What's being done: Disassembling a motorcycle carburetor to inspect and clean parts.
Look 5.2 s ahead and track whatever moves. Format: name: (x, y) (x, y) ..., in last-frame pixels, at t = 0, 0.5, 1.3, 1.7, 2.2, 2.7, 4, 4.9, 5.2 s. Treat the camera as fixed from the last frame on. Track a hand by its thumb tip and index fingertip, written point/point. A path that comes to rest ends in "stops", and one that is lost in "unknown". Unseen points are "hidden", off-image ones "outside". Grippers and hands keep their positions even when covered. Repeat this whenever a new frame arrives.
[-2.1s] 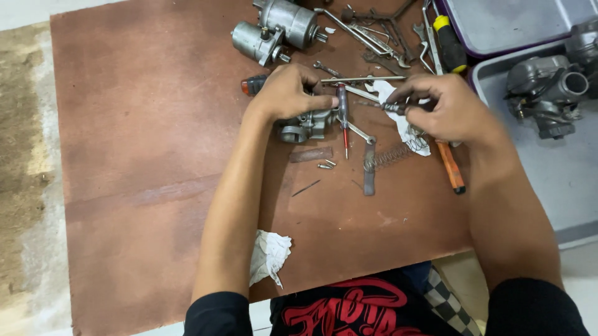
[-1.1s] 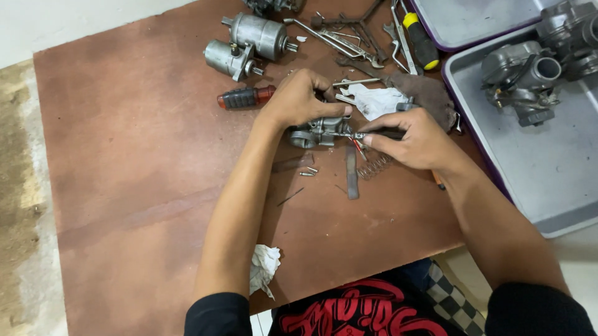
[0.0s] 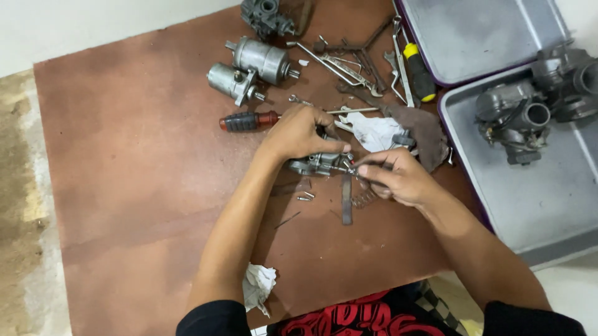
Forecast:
dark-handled metal screwdriver: (360, 171) (355, 167) (348, 169) (347, 170) (345, 165) (349, 163) hidden (328, 170) (328, 170)
left hand: (342, 149)/(332, 140) (340, 141)/(328, 136) (339, 140)/(325, 139) (340, 138)/(325, 138) (341, 138)/(327, 137) (343, 137)/(327, 137) stops
right hand: (361, 169)/(355, 169) (357, 175)/(350, 171) (341, 175)/(347, 158) (340, 172)/(344, 161) (342, 166)/(348, 158) (341, 161)/(347, 166) (339, 157)/(335, 158) (323, 160)/(327, 156) (323, 160)/(325, 159)

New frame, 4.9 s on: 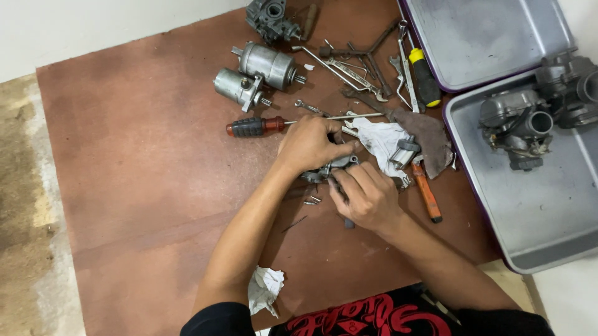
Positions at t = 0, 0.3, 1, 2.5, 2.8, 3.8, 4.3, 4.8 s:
dark-handled metal screwdriver: (337, 185) (337, 185) (338, 185) (341, 186) (341, 186) (341, 186) (339, 185) (358, 167)
right hand: (333, 175)/(337, 171) (332, 176)/(335, 175) (333, 174)/(335, 172) (333, 171)/(337, 173) (332, 171)/(337, 172) (333, 170)/(338, 171) (333, 172)/(338, 171) (363, 166)/(358, 157)

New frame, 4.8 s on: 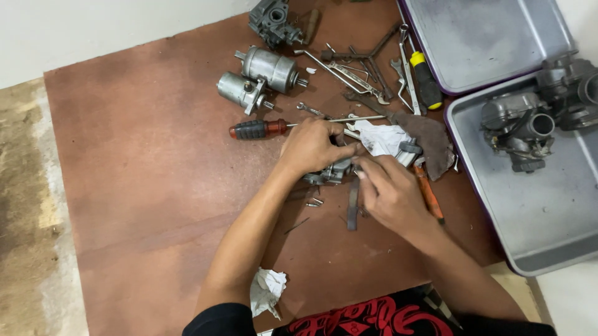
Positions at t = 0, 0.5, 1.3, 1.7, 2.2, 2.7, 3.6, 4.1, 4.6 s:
dark-handled metal screwdriver: (358, 170) (362, 180) (364, 179) (362, 181) (360, 182) (358, 184) (353, 180) stops
right hand: (363, 168)/(358, 160) (366, 186)/(357, 178) (366, 183)/(363, 176) (360, 183)/(363, 173) (365, 184)/(370, 179) (354, 183)/(359, 179) (350, 181)/(353, 176) (348, 177)/(351, 175) (348, 176)/(356, 180)

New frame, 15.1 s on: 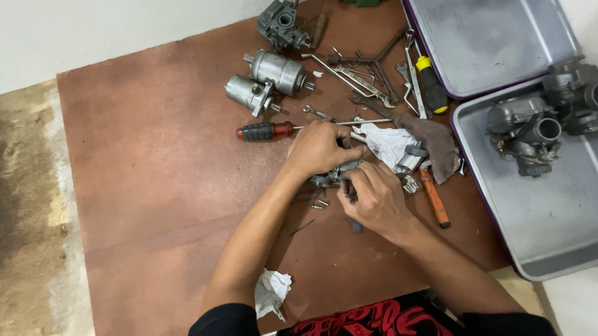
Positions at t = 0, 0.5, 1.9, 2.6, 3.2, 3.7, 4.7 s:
silver carburetor body: (333, 175) (332, 174) (335, 173) (327, 162) (319, 157) (321, 160) (329, 168)
left hand: (363, 154)/(346, 154) (362, 153)/(345, 153) (362, 149)/(343, 153) (287, 88)/(342, 97) (264, 80)/(323, 89) (327, 109)/(323, 140) (345, 130)/(340, 155)
right hand: (344, 176)/(347, 176) (344, 176)/(349, 176) (322, 218)/(329, 213) (336, 183)/(353, 146) (333, 172)/(338, 142) (342, 172)/(329, 159) (375, 163)/(374, 145)

